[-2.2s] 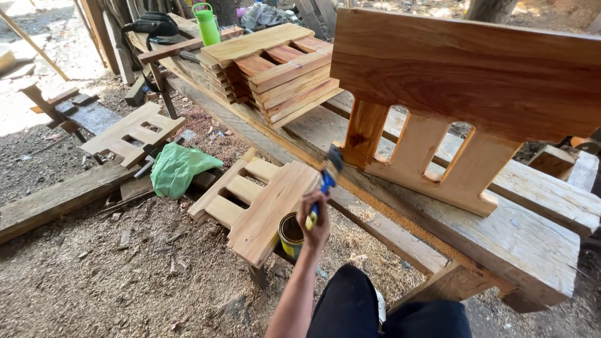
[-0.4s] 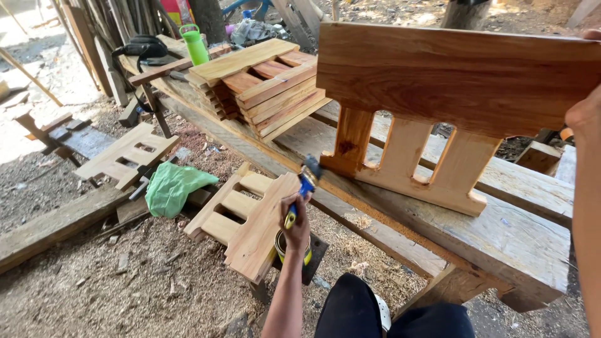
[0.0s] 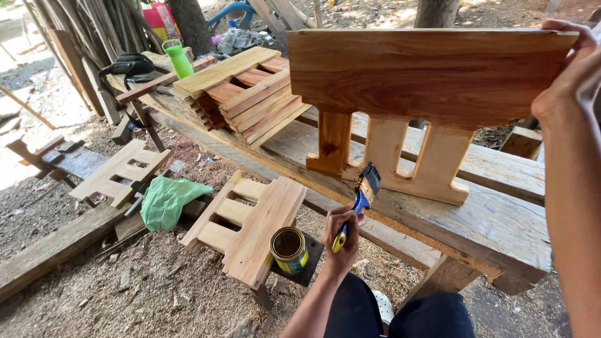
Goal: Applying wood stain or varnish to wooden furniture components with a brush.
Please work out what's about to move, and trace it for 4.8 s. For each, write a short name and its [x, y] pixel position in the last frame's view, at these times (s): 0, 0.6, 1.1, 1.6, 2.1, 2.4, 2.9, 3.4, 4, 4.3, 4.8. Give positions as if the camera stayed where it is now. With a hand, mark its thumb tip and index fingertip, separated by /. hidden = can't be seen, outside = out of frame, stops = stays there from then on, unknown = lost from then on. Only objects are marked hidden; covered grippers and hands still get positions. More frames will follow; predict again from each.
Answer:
blue and yellow paintbrush: [359, 204] [379, 135] [379, 182] [383, 197] [390, 169] [369, 141] [371, 193] [369, 181] [375, 168] [379, 191] [386, 195]
left hand: [355, 217]/[355, 217] [362, 165]/[383, 165] [372, 194]/[379, 198] [378, 215]/[382, 216] [379, 187]/[390, 189] [368, 159]/[377, 155] [366, 208]/[372, 205] [368, 196]/[371, 194] [370, 187]/[375, 186] [375, 203]/[381, 200] [380, 213]/[388, 207]

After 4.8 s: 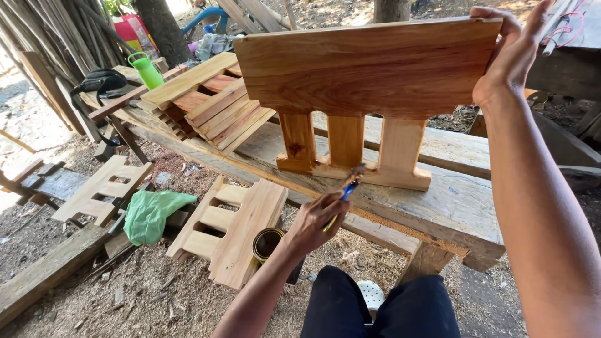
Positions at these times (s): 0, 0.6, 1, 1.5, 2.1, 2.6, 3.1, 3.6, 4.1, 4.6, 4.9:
blue and yellow paintbrush: [347, 191] [381, 142] [392, 125] [381, 133] [379, 134] [393, 167] [396, 172] [371, 153] [330, 152] [393, 157] [318, 150]
left hand: [344, 208]/[350, 202] [380, 166]/[383, 168] [396, 159]/[404, 150] [379, 164]/[378, 169] [375, 163]/[380, 163] [382, 192]/[387, 196] [372, 184]/[375, 178] [375, 172]/[376, 168] [325, 167]/[323, 160] [383, 171]/[385, 167] [329, 167]/[329, 160]

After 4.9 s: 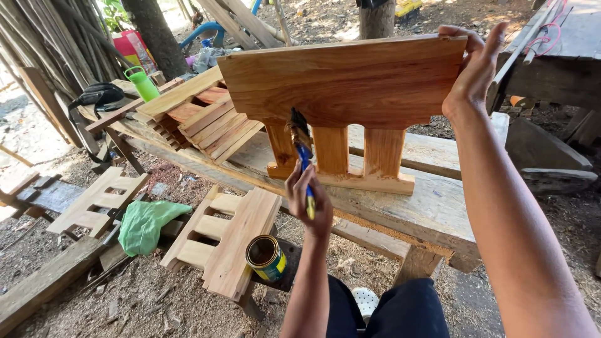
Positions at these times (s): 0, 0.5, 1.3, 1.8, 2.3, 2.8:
blue and yellow paintbrush: [303, 157] [352, 167] [377, 168] [357, 164] [269, 188] [196, 262]
left hand: [315, 173]/[314, 166] [354, 187]/[357, 183] [373, 190]/[376, 188] [365, 186]/[368, 180] [270, 206]/[268, 201] [181, 271]/[180, 269]
right hand: [516, 25]/[450, 34] [519, 21]/[454, 32] [516, 21]/[451, 33] [513, 21]/[449, 33] [489, 28]/[448, 36] [474, 30]/[445, 30]

